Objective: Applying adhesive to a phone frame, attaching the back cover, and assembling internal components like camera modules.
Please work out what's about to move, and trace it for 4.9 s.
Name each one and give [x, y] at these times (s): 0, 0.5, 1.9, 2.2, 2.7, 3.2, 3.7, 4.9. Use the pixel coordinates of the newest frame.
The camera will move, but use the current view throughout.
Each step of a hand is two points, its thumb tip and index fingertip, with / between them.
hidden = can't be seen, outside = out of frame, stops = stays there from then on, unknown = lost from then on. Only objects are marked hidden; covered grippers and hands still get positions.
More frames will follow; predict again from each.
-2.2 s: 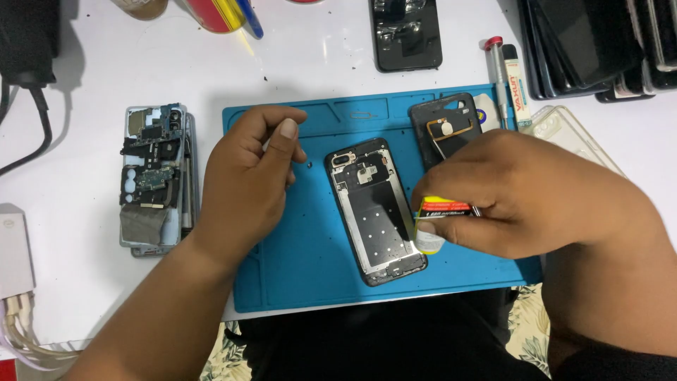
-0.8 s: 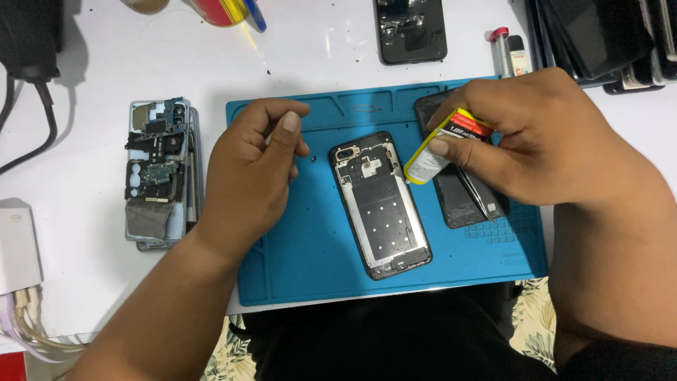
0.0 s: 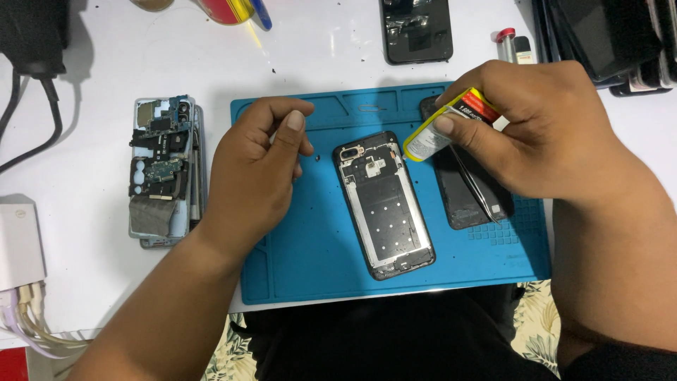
yellow and white adhesive tube: [446, 126] [444, 114] [415, 114] [411, 115] [401, 119] [388, 123] [386, 132] [439, 107]
left hand: [295, 118]/[313, 110] [296, 118]/[312, 111] [306, 128]/[318, 118] [308, 129]/[319, 120] [310, 130]/[321, 120] [311, 128]/[322, 118] [312, 126]/[323, 118] [305, 137]/[344, 122]
right hand: [441, 121]/[441, 111] [442, 110]/[451, 100] [417, 107]/[435, 95] [414, 107]/[430, 97] [402, 111]/[415, 100] [393, 115]/[401, 100] [387, 127]/[395, 110] [444, 112]/[462, 81]

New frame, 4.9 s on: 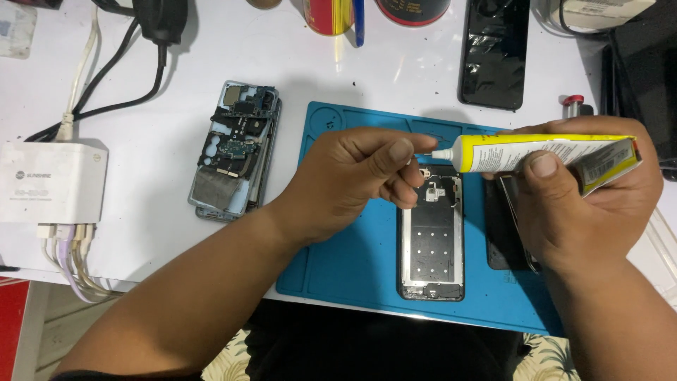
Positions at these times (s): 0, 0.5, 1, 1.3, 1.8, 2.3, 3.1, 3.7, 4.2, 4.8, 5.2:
yellow and white adhesive tube: [529, 151] [521, 152] [520, 151] [519, 154] [518, 160] [495, 171] [493, 148] [509, 143] [496, 152] [389, 103] [388, 115]
metal tweezers: [514, 217] [514, 217] [514, 217] [514, 217] hidden hidden hidden hidden hidden [521, 228] [567, 226]
small white tube cap: hidden [412, 164] [416, 163] [419, 165] [424, 162] [415, 160] [402, 157] [416, 144] [411, 171] hidden hidden
left hand: [406, 150]/[432, 145] [406, 149]/[433, 160] [408, 151]/[432, 162] [409, 152]/[430, 165] [413, 155]/[429, 157] [417, 165]/[430, 143] [423, 172]/[423, 145] [382, 139]/[399, 103] [403, 161]/[403, 106] [382, 137]/[366, 101] [381, 150]/[361, 134]
right hand: [536, 157]/[555, 134] [527, 154]/[543, 132] [525, 151]/[540, 130] [521, 153]/[535, 134] [515, 158]/[537, 144] [486, 178]/[511, 160] [497, 146]/[502, 138] [510, 150]/[521, 133] [504, 155]/[506, 143] [501, 208]/[539, 221] [568, 188]/[584, 207]

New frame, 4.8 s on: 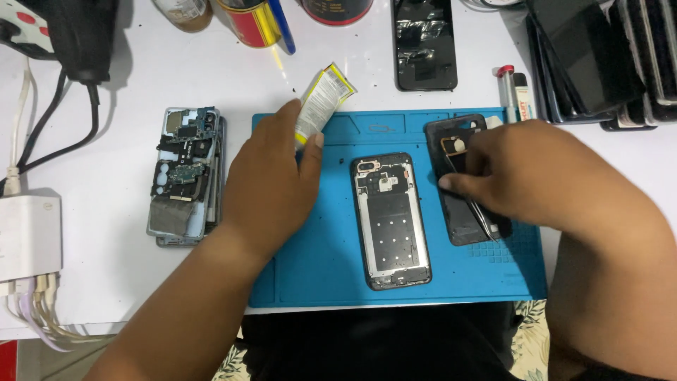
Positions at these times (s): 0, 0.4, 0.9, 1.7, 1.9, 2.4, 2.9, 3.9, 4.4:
yellow and white adhesive tube: [319, 104] [323, 115] [316, 109] [302, 87] stops
black Oppo back cover: [464, 182] [464, 182] [466, 181] [450, 164] [431, 171] [413, 177] [413, 162] [405, 172] [404, 167]
metal tweezers: [472, 201] [515, 192] hidden hidden hidden hidden hidden hidden hidden
left hand: [317, 138]/[299, 105] [322, 149]/[302, 138] [319, 149]/[294, 114] [386, 139]/[407, 131] [366, 157]/[386, 164] [348, 165]/[367, 163] [340, 129]/[369, 112] [345, 149]/[330, 167] [336, 141]/[354, 146]
right hand: [448, 185]/[485, 191] [507, 155]/[526, 171] [448, 185]/[513, 188] [458, 148]/[449, 136] [438, 157]/[434, 147] [418, 167]/[414, 155] [424, 148]/[425, 134] [413, 160]/[411, 148] [415, 150]/[416, 140]

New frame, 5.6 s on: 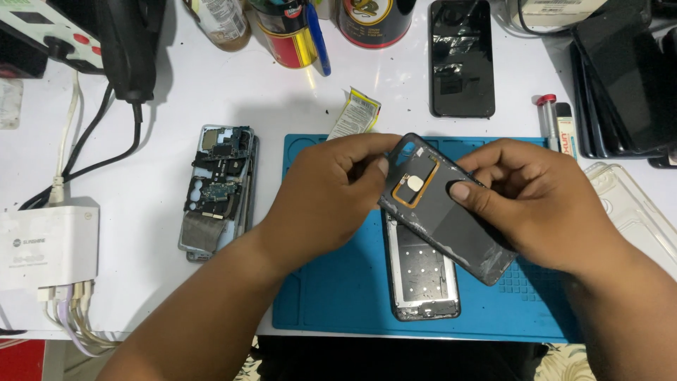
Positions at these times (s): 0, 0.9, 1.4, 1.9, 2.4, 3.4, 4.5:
black Oppo back cover: [449, 208] [482, 132] [439, 104] [450, 112] [463, 129] [463, 153] [463, 242]
left hand: [381, 159]/[413, 149] [398, 170]/[415, 152] [400, 164]/[398, 146] [418, 186]/[413, 156] [404, 163]/[398, 173] [395, 181]/[396, 179] [406, 214]/[401, 210]
right hand: [456, 187]/[453, 177] [520, 143]/[585, 72] [467, 171]/[481, 143] [441, 181]/[453, 146] [427, 181]/[435, 180] [498, 179]/[533, 148] [487, 280]/[476, 248]

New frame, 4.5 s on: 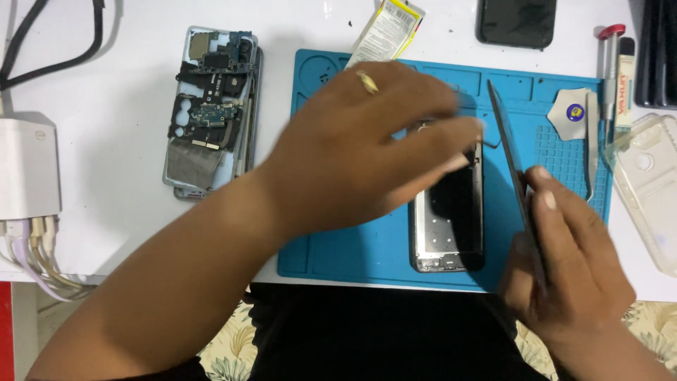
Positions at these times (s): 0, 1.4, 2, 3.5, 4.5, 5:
black Oppo back cover: [518, 185] [467, 202] [469, 201] [474, 200] [468, 199] [467, 199]
left hand: [464, 145]/[471, 135] [385, 175]/[374, 175] [384, 171]/[378, 175] [390, 167]/[367, 185] [402, 183]/[376, 180] [382, 167]/[394, 167]
right hand: [540, 230]/[539, 192] [494, 257]/[489, 212] [488, 250]/[487, 209] [484, 263]/[493, 210] [481, 264]/[488, 213] [479, 256]/[488, 211]

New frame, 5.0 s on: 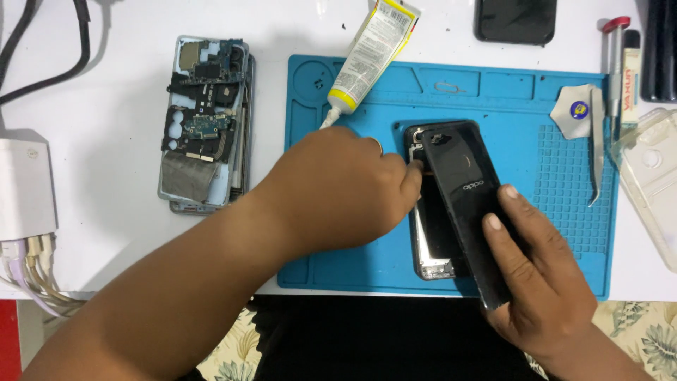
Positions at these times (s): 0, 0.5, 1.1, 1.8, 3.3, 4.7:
opened phone frame: [433, 210] [433, 210] [433, 210] [433, 210] [455, 206] [475, 240]
black Oppo back cover: [471, 207] [472, 206] [469, 207] [454, 209] [456, 204] [475, 240]
left hand: [382, 175]/[395, 174] [377, 188]/[396, 183] [415, 149]/[420, 118] [409, 148]/[416, 136] [422, 209]/[419, 146] [465, 162]/[449, 203]
right hand: [484, 266]/[492, 219] [493, 271]/[493, 219] [478, 261]/[478, 223] [468, 262]/[451, 215] [482, 167]/[494, 119] [506, 148]/[508, 186]

